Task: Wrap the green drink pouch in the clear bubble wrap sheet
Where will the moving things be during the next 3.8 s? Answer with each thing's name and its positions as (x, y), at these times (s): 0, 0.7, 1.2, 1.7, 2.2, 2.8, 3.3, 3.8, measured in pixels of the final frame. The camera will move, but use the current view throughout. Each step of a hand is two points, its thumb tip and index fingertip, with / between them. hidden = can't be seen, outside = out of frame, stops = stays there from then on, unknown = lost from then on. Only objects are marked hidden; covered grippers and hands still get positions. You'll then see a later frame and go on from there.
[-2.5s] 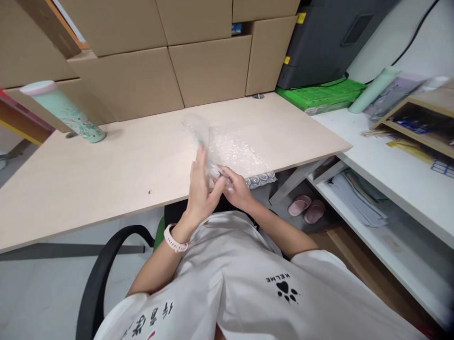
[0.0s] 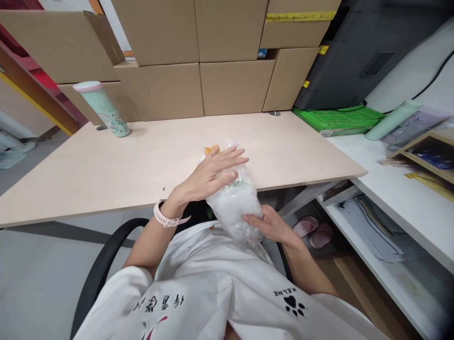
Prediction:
green drink pouch: (236, 204) (225, 178) (220, 169) (217, 172) (216, 169) (217, 166) (193, 167) (217, 171)
clear bubble wrap sheet: (234, 195) (226, 181) (222, 172) (218, 175) (217, 173) (221, 166) (217, 157) (233, 162)
left hand: (240, 176)/(255, 165) (219, 171)/(208, 144) (216, 152)/(206, 131) (222, 170)/(215, 152) (206, 165)/(198, 157) (208, 169)/(199, 150) (183, 170)/(167, 150) (222, 183)/(217, 165)
right hand: (243, 216)/(255, 226) (232, 186)/(231, 184) (223, 160)/(218, 146) (215, 166)/(208, 153) (227, 160)/(230, 154) (231, 159)/(226, 147) (245, 157)/(240, 153) (234, 168)/(232, 177)

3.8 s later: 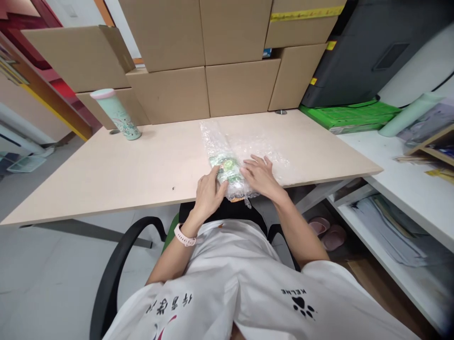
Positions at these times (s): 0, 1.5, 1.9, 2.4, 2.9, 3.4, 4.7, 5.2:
green drink pouch: (225, 170) (235, 165) (226, 163) (212, 171) (211, 179) (210, 178) (241, 174) (229, 173)
clear bubble wrap sheet: (241, 161) (272, 164) (268, 162) (266, 161) (266, 161) (266, 161) (277, 164) (276, 166)
left hand: (230, 181)/(225, 165) (203, 185)/(189, 166) (219, 202)/(218, 190) (209, 201)/(208, 193) (204, 201)/(205, 198) (204, 200)/(205, 191) (253, 193)/(254, 179) (219, 174)/(214, 157)
right hand: (242, 167)/(240, 176) (241, 164)/(248, 169) (230, 164)/(236, 151) (222, 169)/(217, 168) (222, 180)/(215, 177) (215, 187)/(210, 183) (260, 174)/(255, 169) (240, 182)/(235, 174)

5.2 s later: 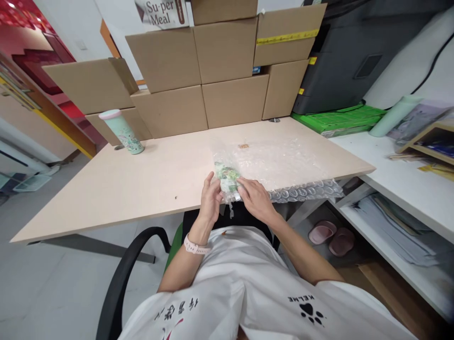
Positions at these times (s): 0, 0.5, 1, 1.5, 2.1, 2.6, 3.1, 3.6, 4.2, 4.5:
green drink pouch: (228, 179) (250, 173) (234, 184) (251, 170) (251, 177) (244, 180) (243, 186) (237, 207) (236, 177) (236, 175)
clear bubble wrap sheet: (271, 170) (276, 167) (248, 166) (245, 163) (250, 167) (242, 172) (241, 179) (235, 203) (236, 181) (237, 179)
left hand: (219, 181)/(213, 165) (268, 197)/(269, 177) (228, 183)/(221, 171) (265, 187)/(267, 168) (248, 197)/(265, 186) (243, 202)/(257, 187) (247, 223)/(263, 203) (232, 175)/(235, 167) (236, 181)/(227, 164) (239, 180)/(229, 156)
right hand: (239, 187)/(234, 180) (280, 178)/(269, 175) (231, 205)/(233, 174) (262, 170)/(263, 181) (286, 177)/(292, 180) (260, 187)/(253, 185) (255, 199)/(246, 198) (247, 220)/(258, 230) (240, 187)/(249, 173) (238, 168)/(234, 150)

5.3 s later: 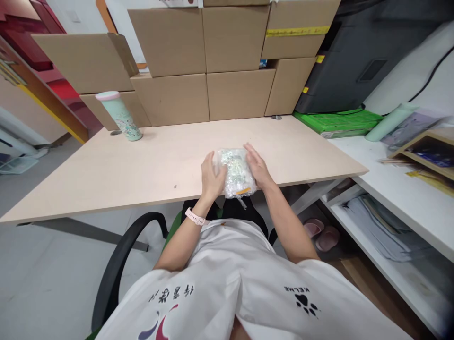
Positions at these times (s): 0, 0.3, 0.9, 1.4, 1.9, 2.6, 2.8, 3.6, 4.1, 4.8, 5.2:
green drink pouch: (236, 170) (239, 169) (238, 168) (214, 159) (243, 160) (218, 165) (213, 168) (226, 168) (226, 168) (216, 169) (215, 176)
clear bubble wrap sheet: (236, 173) (239, 172) (237, 166) (239, 149) (257, 152) (246, 157) (246, 157) (251, 157) (265, 159) stops
left hand: (227, 166)/(217, 151) (229, 167)/(221, 154) (233, 170)/(230, 166) (207, 166)/(193, 151) (207, 169)/(201, 149) (200, 166)/(196, 151) (199, 168)/(196, 153) (191, 180)/(184, 168) (207, 190)/(205, 181) (207, 198)/(211, 189) (207, 196)/(209, 190)
right hand: (246, 153)/(241, 144) (245, 159)/(244, 149) (246, 158)/(247, 147) (268, 123)/(264, 112) (255, 152)/(258, 163) (244, 143)/(233, 143) (236, 158)/(230, 158) (238, 169)/(238, 161) (255, 166)/(256, 156) (225, 164)/(221, 164) (221, 176)/(218, 176)

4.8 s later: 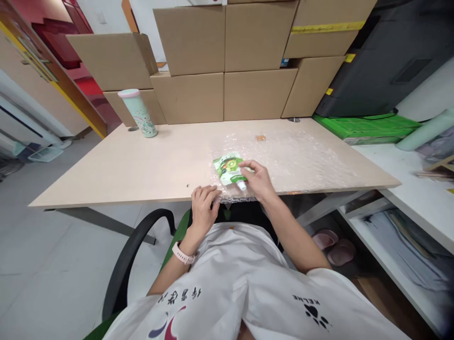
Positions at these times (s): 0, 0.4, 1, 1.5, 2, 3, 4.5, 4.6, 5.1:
green drink pouch: (230, 170) (227, 177) (228, 175) (258, 169) (255, 168) (285, 164) (281, 168) (282, 167) (302, 162)
clear bubble wrap sheet: (284, 164) (284, 164) (284, 165) (283, 160) (286, 159) (303, 157) (300, 156) (297, 156) (292, 156)
left hand: (219, 200)/(223, 191) (220, 198)/(222, 192) (222, 195)/(209, 177) (275, 187)/(280, 175) (275, 198)/(279, 187) (312, 181)/(313, 167) (272, 170)/(262, 159) (274, 170)/(267, 156) (332, 190)/(337, 174)
right hand: (240, 166)/(236, 166) (235, 178)/(231, 178) (221, 204)/(223, 183) (267, 176)/(265, 189) (275, 185)/(268, 176) (306, 169)/(289, 173) (283, 194)/(287, 181) (290, 190)/(288, 180) (322, 175)/(315, 184)

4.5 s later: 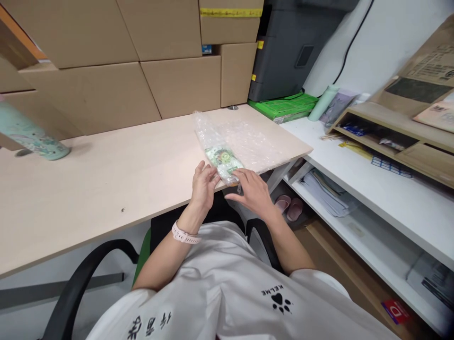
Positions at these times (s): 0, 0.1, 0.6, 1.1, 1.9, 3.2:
green drink pouch: (224, 161) (225, 160) (238, 153) (239, 154) (238, 157) (240, 193)
clear bubble wrap sheet: (238, 146) (235, 146) (233, 147) (233, 148) (236, 150) (232, 173)
left hand: (212, 168)/(204, 158) (213, 167)/(206, 155) (264, 174)/(264, 158) (262, 187)/(265, 164) (245, 178)/(256, 171) (256, 178)/(267, 164)
right hand: (229, 188)/(230, 175) (234, 182)/(231, 173) (256, 161)/(254, 170) (267, 161)/(259, 169) (254, 164)/(252, 165) (246, 199)/(242, 196)

